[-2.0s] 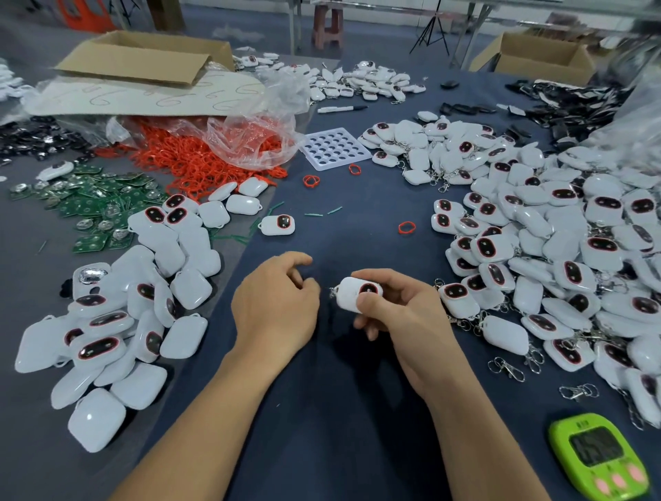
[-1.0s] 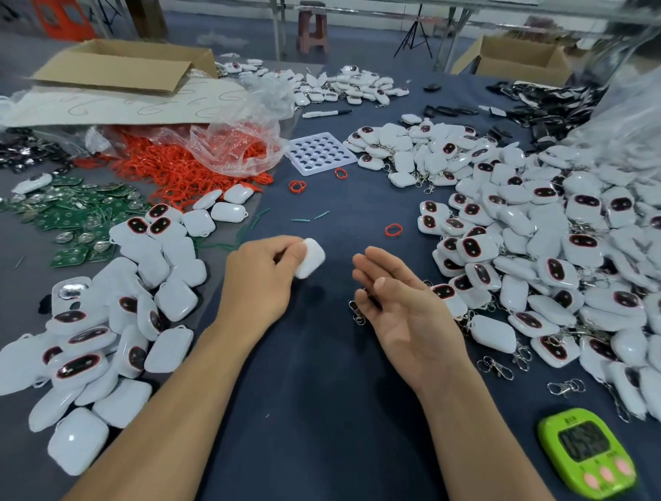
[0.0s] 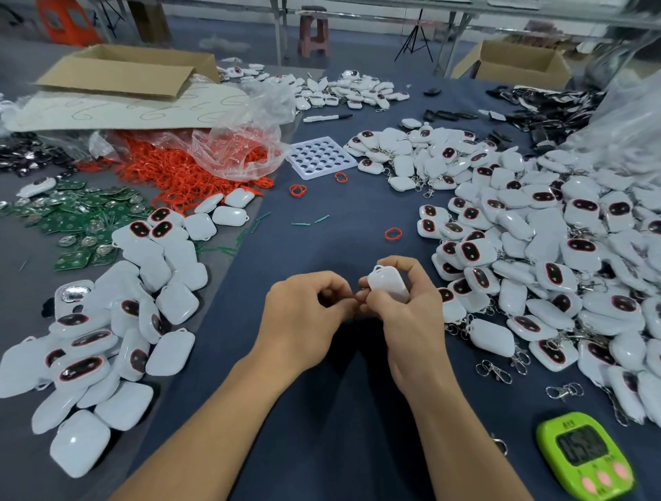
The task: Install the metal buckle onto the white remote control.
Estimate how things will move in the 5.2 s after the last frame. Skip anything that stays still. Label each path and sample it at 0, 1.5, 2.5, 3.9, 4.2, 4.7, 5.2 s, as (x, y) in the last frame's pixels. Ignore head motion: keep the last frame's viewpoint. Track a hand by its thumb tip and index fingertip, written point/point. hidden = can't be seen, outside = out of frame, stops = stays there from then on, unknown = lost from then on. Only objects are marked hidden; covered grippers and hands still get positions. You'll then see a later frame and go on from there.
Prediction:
white remote control: (388, 284) (390, 299) (395, 309) (395, 315) (387, 319) (398, 313) (394, 321)
metal buckle: (356, 301) (365, 298) (366, 304) (363, 329) (356, 327) (360, 327) (362, 335)
left hand: (358, 301)/(350, 303) (350, 299)/(365, 300) (353, 305)/(361, 308) (355, 330)/(361, 331) (348, 327)/(354, 330) (354, 326)/(359, 322) (359, 338)/(364, 330)
right hand: (372, 300)/(375, 270) (367, 304)/(363, 289) (365, 310)/(368, 300) (367, 329)/(365, 315) (359, 328)/(353, 323) (366, 323)/(366, 325) (365, 337)/(367, 337)

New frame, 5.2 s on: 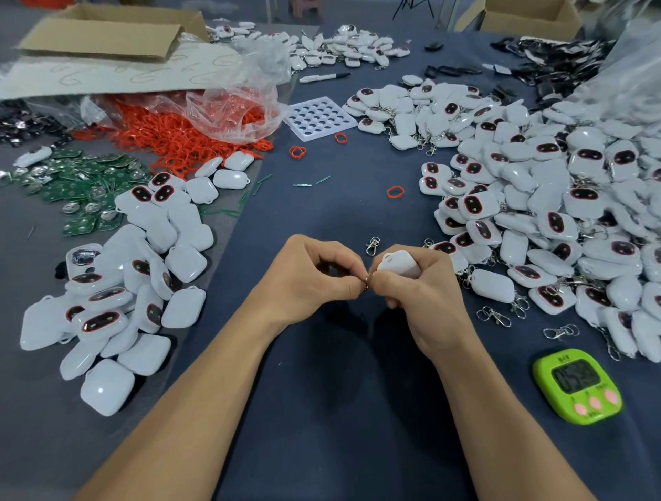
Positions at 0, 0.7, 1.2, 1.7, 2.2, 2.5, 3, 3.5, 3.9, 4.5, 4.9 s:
white remote control: (399, 265) (378, 244) (356, 239) (353, 249) (362, 246) (365, 247) (360, 239) (353, 244) (358, 238) (355, 241) (351, 242)
metal buckle: (368, 281) (308, 216) (333, 258) (335, 263) (339, 250) (347, 268) (340, 239) (330, 250) (336, 240) (331, 248) (328, 244)
left hand: (364, 286)/(369, 279) (298, 224)/(296, 224) (327, 264)/(333, 259) (331, 262)/(336, 260) (335, 254)/(342, 239) (349, 254)/(344, 257) (340, 247)/(346, 242) (320, 253)/(326, 258) (336, 243)/(346, 244) (325, 252)/(330, 259) (325, 245)/(333, 253)
right hand: (370, 286)/(373, 285) (365, 241)/(378, 241) (354, 245)/(355, 230) (350, 253)/(345, 243) (362, 251)/(355, 242) (362, 251)/(358, 241) (354, 244)/(348, 235) (345, 253)/(347, 241) (353, 243)/(348, 231) (348, 245)/(346, 239) (346, 244)/(341, 238)

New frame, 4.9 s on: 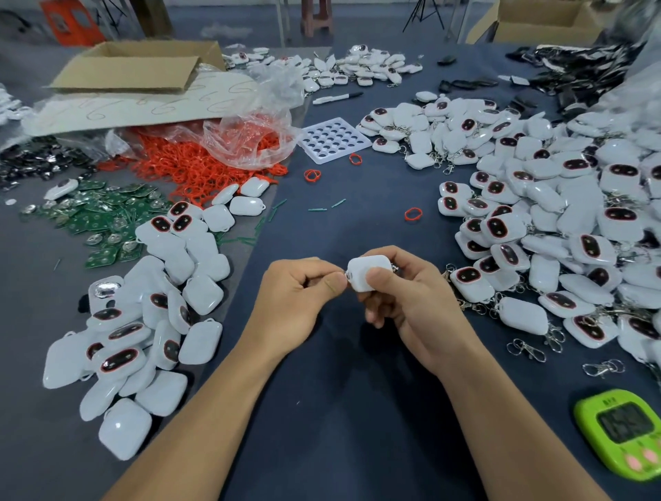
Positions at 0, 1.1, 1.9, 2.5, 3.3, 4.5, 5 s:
white remote control: hidden hidden hidden hidden (363, 276) (371, 324) (395, 272)
handful of white remote controls: (180, 262) (180, 262) (224, 261) (333, 243) (331, 237) (321, 233) (305, 237)
metal buckle: hidden hidden hidden hidden hidden (391, 303) (378, 300)
left hand: (342, 276)/(351, 284) (324, 271)/(329, 266) (270, 264)/(240, 234) (351, 257)/(341, 235) (331, 243)/(316, 211) (348, 261)/(364, 231) (359, 301)/(376, 293)
right hand: (364, 275)/(359, 269) (363, 308)/(341, 257) (366, 287)/(349, 263) (377, 276)/(361, 253) (360, 290)/(361, 277) (364, 329)/(355, 328) (378, 276)/(378, 274)

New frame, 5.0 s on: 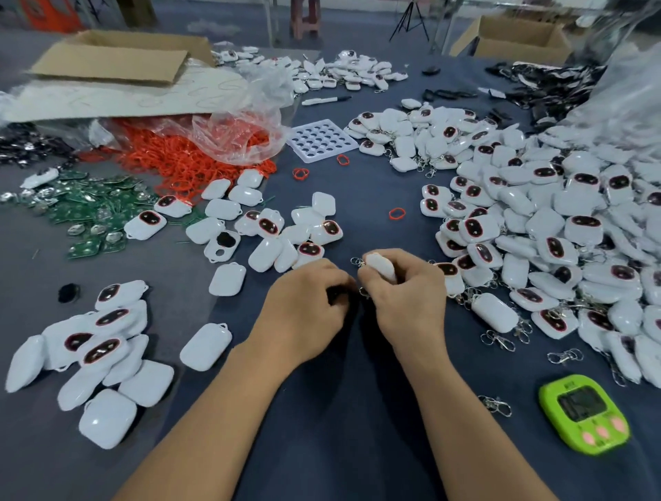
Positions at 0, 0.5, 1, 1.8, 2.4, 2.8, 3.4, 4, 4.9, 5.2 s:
white remote control: (379, 267) (369, 272) (372, 272) (382, 269) (384, 269) (390, 269) (386, 276) (362, 268) (357, 282) (365, 273)
metal buckle: (362, 292) (351, 287) (339, 281) (350, 270) (351, 275) (357, 288) (358, 297) (338, 285) (338, 289) (347, 281)
left hand: (344, 294)/(361, 287) (326, 267)/(340, 257) (340, 272)/(348, 265) (345, 269)/(356, 265) (345, 277)/(358, 267) (351, 287)/(362, 277) (350, 294)/(360, 294) (335, 291)/(342, 285) (337, 289)/(340, 289) (343, 276)/(354, 265)
right hand: (363, 271)/(363, 268) (346, 278)/(352, 279) (348, 278)/(347, 278) (352, 278)/(352, 279) (356, 278)/(354, 278) (361, 290)/(360, 290) (360, 300)/(361, 298) (356, 272)/(351, 259) (358, 279)/(347, 275) (373, 272)/(357, 262)

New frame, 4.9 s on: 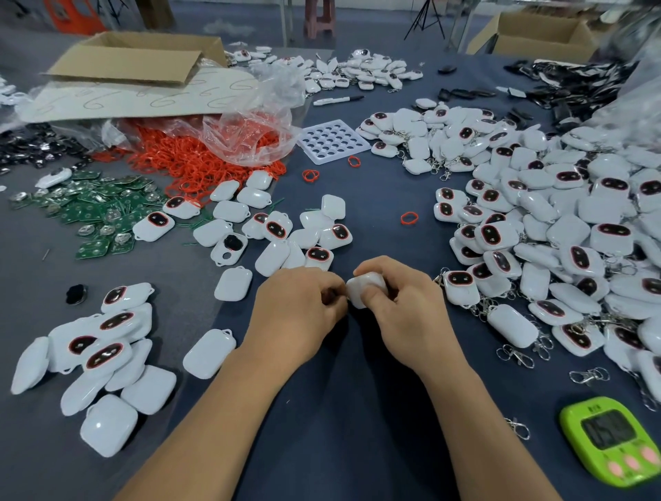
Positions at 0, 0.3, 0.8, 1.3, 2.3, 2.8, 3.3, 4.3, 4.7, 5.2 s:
white remote control: (366, 289) (375, 281) (374, 287) (382, 281) (382, 280) (380, 274) (376, 272) (375, 277) (378, 275) (384, 280)
metal buckle: (346, 296) (355, 290) (352, 292) (357, 290) (358, 287) (359, 281) (352, 279) (354, 287) (361, 281) (363, 290)
left hand: (346, 297)/(348, 297) (351, 284)/(363, 273) (351, 293)/(351, 277) (356, 285)/(363, 285) (356, 292)/(350, 309) (358, 286)/(365, 292) (351, 287)/(356, 277) (346, 294)/(345, 302) (361, 284)/(356, 305) (360, 295)/(349, 314)
right hand: (367, 286)/(355, 282) (382, 281)/(366, 269) (378, 286)/(365, 275) (380, 281)/(371, 265) (378, 277)/(371, 262) (382, 271)/(371, 258) (378, 269)/(366, 259) (371, 269)/(364, 263) (380, 267)/(365, 261) (380, 279)/(372, 270)

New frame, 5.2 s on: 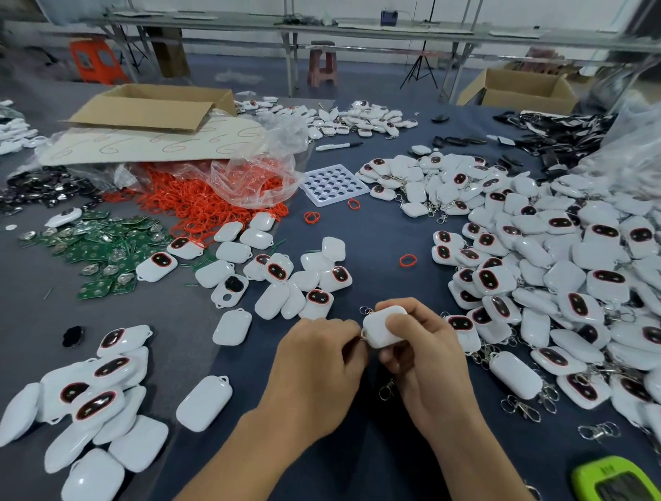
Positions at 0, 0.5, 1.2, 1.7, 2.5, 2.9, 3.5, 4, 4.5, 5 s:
white remote control: (316, 305) (316, 305) (322, 305) (337, 318) (408, 303) (408, 320) (403, 326) (408, 325) (419, 322) (406, 331)
metal buckle: (366, 310) (366, 310) (366, 310) (366, 310) (380, 331) (368, 324) (369, 330) (370, 335) (373, 331) (366, 324)
left hand: (360, 341)/(349, 361) (360, 348)/(352, 369) (337, 318)/(321, 278) (319, 295)/(332, 316) (375, 332)/(382, 318) (355, 323)/(372, 318) (362, 329)/(374, 322) (365, 338)/(379, 323) (360, 329)/(370, 317) (363, 330)/(365, 317)
right hand: (380, 325)/(372, 316) (374, 333)/(367, 320) (444, 313)/(423, 259) (388, 318)/(384, 298) (407, 304)/(402, 302) (388, 326)/(394, 314) (371, 334)/(375, 326) (376, 333)/(382, 326) (383, 329)/(391, 320) (369, 330)/(365, 326)

